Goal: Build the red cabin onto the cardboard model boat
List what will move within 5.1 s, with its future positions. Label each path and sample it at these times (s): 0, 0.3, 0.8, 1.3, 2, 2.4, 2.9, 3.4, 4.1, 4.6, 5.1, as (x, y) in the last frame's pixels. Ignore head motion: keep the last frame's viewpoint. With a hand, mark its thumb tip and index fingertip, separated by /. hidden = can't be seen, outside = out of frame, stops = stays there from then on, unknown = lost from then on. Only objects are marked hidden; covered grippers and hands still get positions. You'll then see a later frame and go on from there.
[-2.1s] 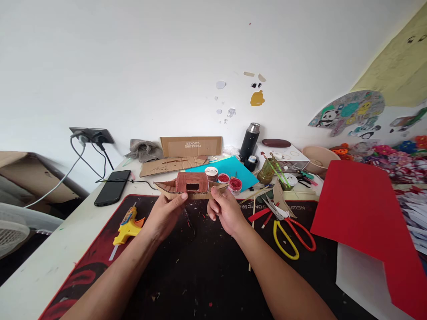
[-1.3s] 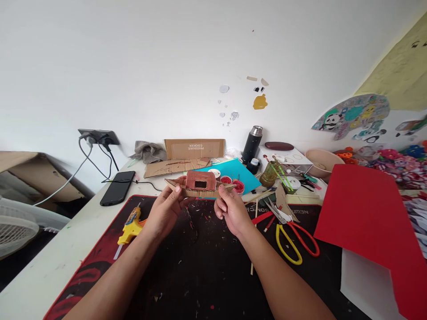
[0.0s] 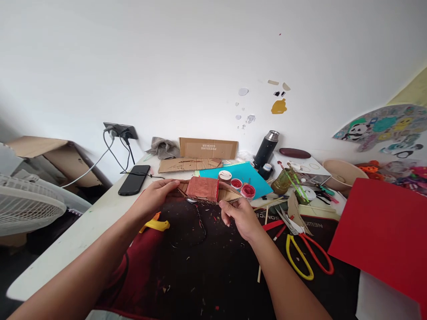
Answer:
cardboard model boat with red cabin: (203, 190) (197, 199) (183, 202) (209, 209) stops
thin brown stick: (234, 200) (230, 203) hidden hidden (242, 183) hidden hidden hidden hidden hidden hidden
left hand: (183, 180)/(187, 182) (185, 217)/(189, 178) (185, 211)/(187, 193) (210, 217)/(212, 203) (183, 176)/(184, 174) (179, 160)/(181, 158) (185, 163)/(184, 159) (185, 162)/(183, 162) (182, 160)/(182, 160) (186, 161)/(185, 163) (186, 161)/(185, 163)
right hand: (218, 199)/(215, 184) (216, 205)/(209, 194) (235, 184)/(228, 183) (241, 183)/(234, 188) (242, 183)/(235, 189) (235, 186)/(229, 193) (227, 193)/(220, 198) (221, 196)/(216, 200) (220, 197)/(215, 202) stops

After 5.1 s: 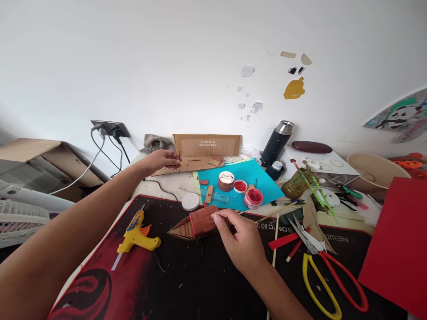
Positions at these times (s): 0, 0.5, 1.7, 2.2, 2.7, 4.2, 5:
thin brown stick: (179, 156) (182, 159) hidden hidden (213, 191) (211, 197) (187, 162)
left hand: (181, 162)/(180, 164) (183, 163)/(184, 163) (224, 208)/(219, 204) (218, 210)/(217, 210) (215, 210)/(217, 210) (213, 212)/(209, 211) (186, 165)/(183, 162)
right hand: (217, 214)/(210, 219) (216, 215)/(210, 220) (225, 205)/(220, 211) (225, 204)/(222, 210) (226, 201)/(223, 210) (217, 215)/(215, 211) (224, 205)/(224, 227)

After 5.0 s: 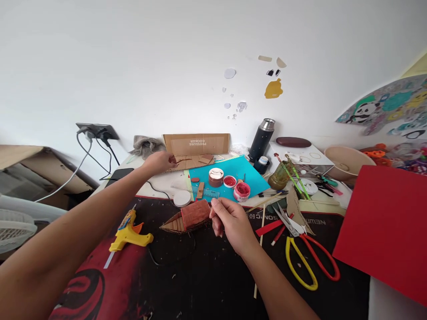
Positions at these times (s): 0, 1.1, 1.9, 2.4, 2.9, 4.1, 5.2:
left hand: (177, 165)/(174, 162) (180, 157)/(177, 157) (171, 162)/(169, 158) (173, 162)/(169, 164) (170, 164)/(168, 159) (195, 234)/(194, 198) (184, 219)/(186, 201)
right hand: (210, 196)/(212, 217) (200, 205)/(204, 224) (200, 205)/(203, 225) (218, 190)/(216, 210) (225, 189)/(229, 216) (214, 195)/(216, 196) (214, 197)/(212, 195)

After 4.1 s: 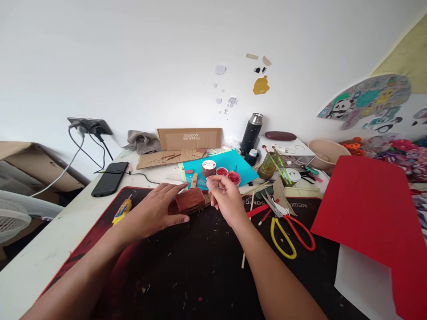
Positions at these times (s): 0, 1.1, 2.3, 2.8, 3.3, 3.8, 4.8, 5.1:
cardboard model boat with red cabin: (188, 202) (183, 199) (182, 201) (180, 204) (188, 190) stops
left hand: (189, 216)/(188, 186) (178, 200)/(180, 188) (175, 197)/(176, 183) (173, 200)/(175, 179) (171, 191)/(173, 169) (183, 189)/(180, 174) (189, 193)/(177, 170) (190, 194)/(178, 170)
right hand: (205, 179)/(208, 182) (206, 181)/(205, 181) (193, 193)/(192, 186) (188, 202)/(187, 191) (197, 188)/(197, 183) (196, 188)/(197, 183) (194, 191)/(193, 183) (195, 192)/(192, 183)

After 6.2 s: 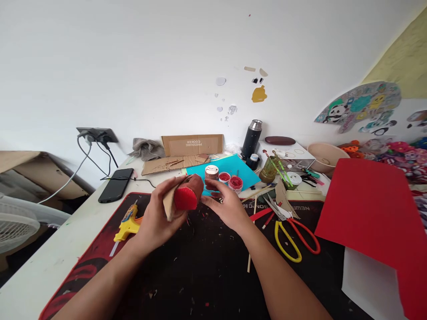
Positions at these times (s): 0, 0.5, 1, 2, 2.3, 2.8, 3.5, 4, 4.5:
cardboard model boat with red cabin: (184, 196) (194, 199) (196, 195) (199, 196) (195, 199) (195, 199) (196, 201) (193, 196) (194, 196)
left hand: (189, 206)/(177, 178) (186, 215)/(197, 210) (184, 210)/(203, 204) (191, 197)/(190, 180) (198, 198)/(200, 189) (199, 200)/(195, 189) (201, 200)/(196, 192) (195, 196)/(194, 188) (195, 197)/(193, 188)
right hand: (198, 196)/(202, 180) (200, 193)/(199, 187) (209, 184)/(202, 182) (202, 194)/(202, 182) (199, 197)/(200, 184) (201, 195)/(201, 184) (196, 196)/(197, 185) (197, 199)/(194, 183) (196, 200)/(195, 183)

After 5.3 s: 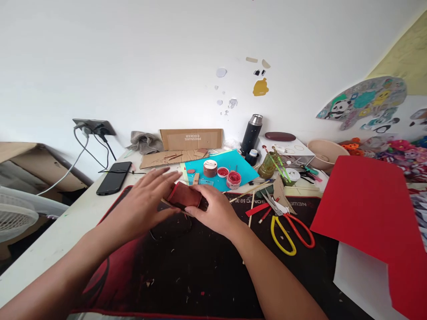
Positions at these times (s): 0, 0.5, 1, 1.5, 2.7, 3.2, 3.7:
cardboard model boat with red cabin: (185, 196) (157, 173) stops
small cardboard piece painted red-brown: (199, 154) (199, 154) (199, 154) (202, 150) (192, 179) (191, 187) (191, 187)
left hand: (180, 209)/(183, 175) (156, 178)/(155, 163) (161, 174)/(158, 159) (205, 155)/(192, 153) (190, 190)/(191, 174) (190, 197)/(191, 182) (189, 187)/(190, 185)
right hand: (185, 208)/(186, 186) (201, 186)/(200, 179) (195, 193)/(192, 193) (196, 192)/(191, 196) (213, 174)/(210, 179) (203, 183)/(204, 189) (204, 183)/(207, 189)

